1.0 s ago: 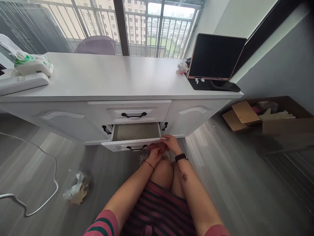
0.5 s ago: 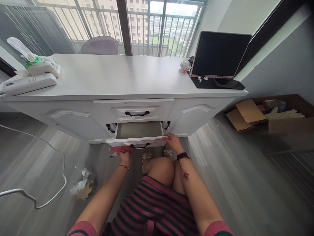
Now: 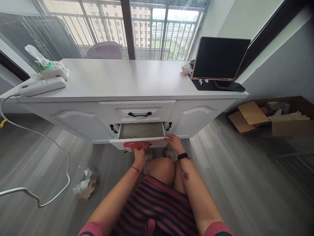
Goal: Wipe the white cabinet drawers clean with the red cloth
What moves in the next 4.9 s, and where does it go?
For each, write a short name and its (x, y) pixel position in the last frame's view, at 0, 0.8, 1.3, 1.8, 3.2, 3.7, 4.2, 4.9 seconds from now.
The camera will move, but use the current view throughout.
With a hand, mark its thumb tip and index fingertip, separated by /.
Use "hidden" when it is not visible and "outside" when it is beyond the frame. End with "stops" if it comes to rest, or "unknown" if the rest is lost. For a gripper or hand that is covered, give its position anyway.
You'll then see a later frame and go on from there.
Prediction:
red cloth: hidden (110, 171) (98, 180) (108, 195) (129, 224) (128, 219) outside (114, 203)
white drawer with black handle: (140, 142) (141, 134) (140, 128) (139, 131) stops
right hand: (165, 138)/(165, 137) (162, 131)/(166, 132) (155, 127)/(157, 124) (159, 148)/(161, 140) outside/(150, 198) (147, 210)/(150, 200) outside/(122, 218) (115, 226)/(122, 191)

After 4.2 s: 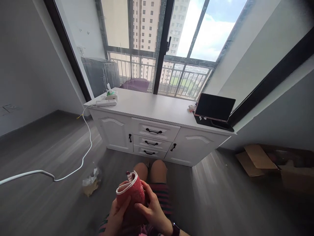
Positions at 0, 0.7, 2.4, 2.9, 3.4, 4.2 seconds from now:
red cloth: (131, 195) (135, 173) (161, 173) (172, 162) (165, 137) (159, 131)
white drawer with black handle: (154, 130) (154, 130) hidden hidden hidden (151, 153)
left hand: (130, 193)/(129, 186) (134, 172)/(134, 163) unknown
right hand: (135, 207)/(139, 181) (134, 184)/(138, 172) (169, 172)/(158, 169) (178, 159)/(171, 161) (168, 138)/(167, 132) (157, 131)/(156, 130)

